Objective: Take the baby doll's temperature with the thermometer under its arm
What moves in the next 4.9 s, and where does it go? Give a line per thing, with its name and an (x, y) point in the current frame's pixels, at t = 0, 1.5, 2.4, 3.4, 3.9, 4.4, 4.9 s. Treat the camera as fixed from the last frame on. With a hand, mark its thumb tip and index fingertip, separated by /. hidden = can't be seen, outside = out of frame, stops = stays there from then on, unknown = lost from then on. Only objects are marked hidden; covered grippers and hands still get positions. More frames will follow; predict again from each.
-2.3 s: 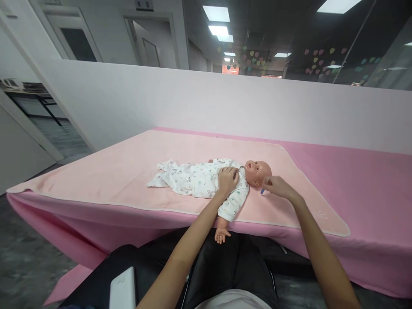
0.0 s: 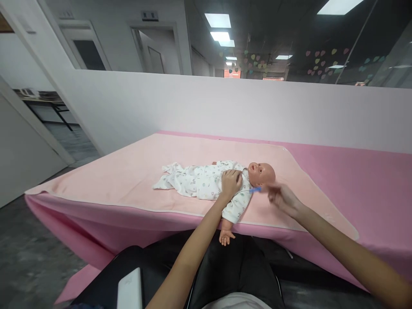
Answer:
clear pen-like thermometer with blue cap: (264, 190) (269, 196) (270, 199) stops
left hand: (240, 176)/(242, 175) (240, 175)/(242, 174) (239, 175)/(241, 175) (236, 173)/(238, 167) (235, 174)/(236, 167) (237, 173)/(237, 167) (225, 176)/(228, 174)
right hand: (274, 179)/(273, 181) (266, 189)/(263, 190) (262, 198)/(263, 186) (241, 175)/(236, 167) (242, 172)/(238, 167) (242, 172)/(240, 167) (245, 172)/(243, 167)

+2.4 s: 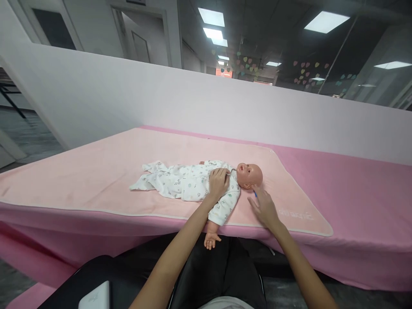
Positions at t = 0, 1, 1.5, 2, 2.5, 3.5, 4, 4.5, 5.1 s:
left hand: (228, 175)/(230, 175) (226, 173)/(227, 168) (225, 174)/(226, 167) (226, 173)/(226, 167) (214, 176)/(216, 175) (215, 176)/(217, 175) (215, 175)/(216, 176) (215, 174)/(216, 172) (199, 180)/(204, 176)
right hand: (250, 198)/(251, 187) (230, 176)/(226, 168) (231, 173)/(228, 167) (231, 172)/(230, 167) (234, 172)/(233, 167) (222, 175)/(220, 176) stops

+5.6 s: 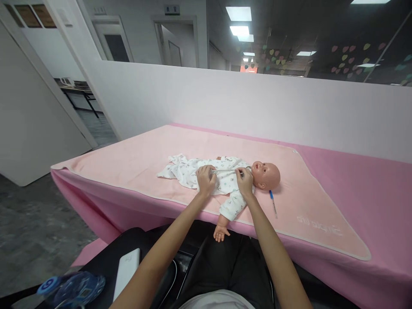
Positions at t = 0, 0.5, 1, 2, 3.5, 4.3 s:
clear pen-like thermometer with blue cap: (274, 204) (274, 204) (274, 204) (274, 204) (280, 188) hidden
left hand: (213, 175)/(216, 172) (213, 173)/(216, 173) (216, 172)/(218, 171) (216, 170)/(217, 170) (236, 153)/(233, 158) (240, 150)/(239, 151)
right hand: (238, 170)/(236, 173) (238, 170)/(236, 173) (238, 170)/(235, 173) (238, 170)/(235, 172) (293, 191)/(292, 188) (242, 161)/(241, 168)

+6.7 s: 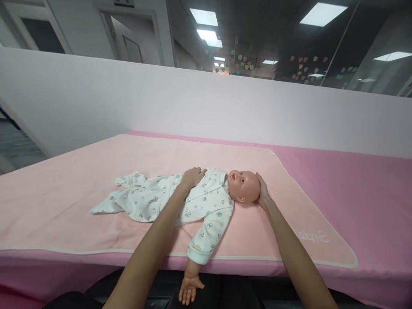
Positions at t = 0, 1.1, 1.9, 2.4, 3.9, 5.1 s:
right hand: (257, 172)/(240, 177) (251, 174)/(248, 172) (255, 175)/(246, 174) (263, 179)/(261, 171) (260, 188)/(256, 173) (257, 176)/(249, 178)

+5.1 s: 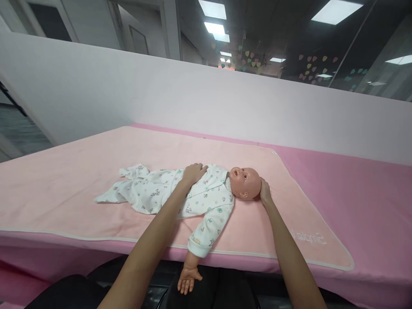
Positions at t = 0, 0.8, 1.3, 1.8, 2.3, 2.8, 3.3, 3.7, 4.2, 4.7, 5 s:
clear pen-like thermometer with blue cap: hidden hidden hidden hidden (262, 118) (246, 125) (243, 128) (243, 128) (241, 167) (259, 216) (260, 218)
left hand: (207, 167)/(203, 172) (225, 192)/(223, 186) (212, 165)/(214, 163) (201, 178)/(206, 166) (223, 173)/(225, 178) (224, 179)/(226, 179) (224, 182)/(225, 182) (224, 182)/(224, 182) (220, 175)/(219, 173) (217, 174)/(218, 167) (217, 175)/(218, 170)
right hand: (258, 175)/(250, 177) (269, 171)/(262, 175) unknown

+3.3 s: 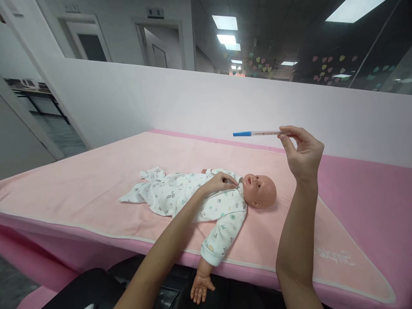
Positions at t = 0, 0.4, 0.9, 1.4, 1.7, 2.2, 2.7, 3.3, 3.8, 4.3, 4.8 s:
clear pen-like thermometer with blue cap: (259, 133) (258, 133) (257, 173) (274, 225) stops
left hand: (237, 187)/(238, 187) (237, 186)/(237, 186) (233, 179)/(232, 178) (230, 178)/(231, 171) (230, 179)/(231, 174) (232, 185)/(234, 179) (232, 185)/(232, 179) (230, 190)/(230, 182) (230, 187)/(230, 180) (231, 187)/(233, 182) (231, 189)/(234, 177)
right hand: (283, 136)/(280, 130) (282, 135)/(278, 130) (285, 174)/(281, 171) (289, 231)/(285, 231) (237, 196)/(231, 191) (235, 191)/(232, 183) (232, 187)/(227, 184) (232, 187)/(227, 184) (233, 190)/(230, 184) (234, 189)/(231, 185) (235, 188)/(230, 188)

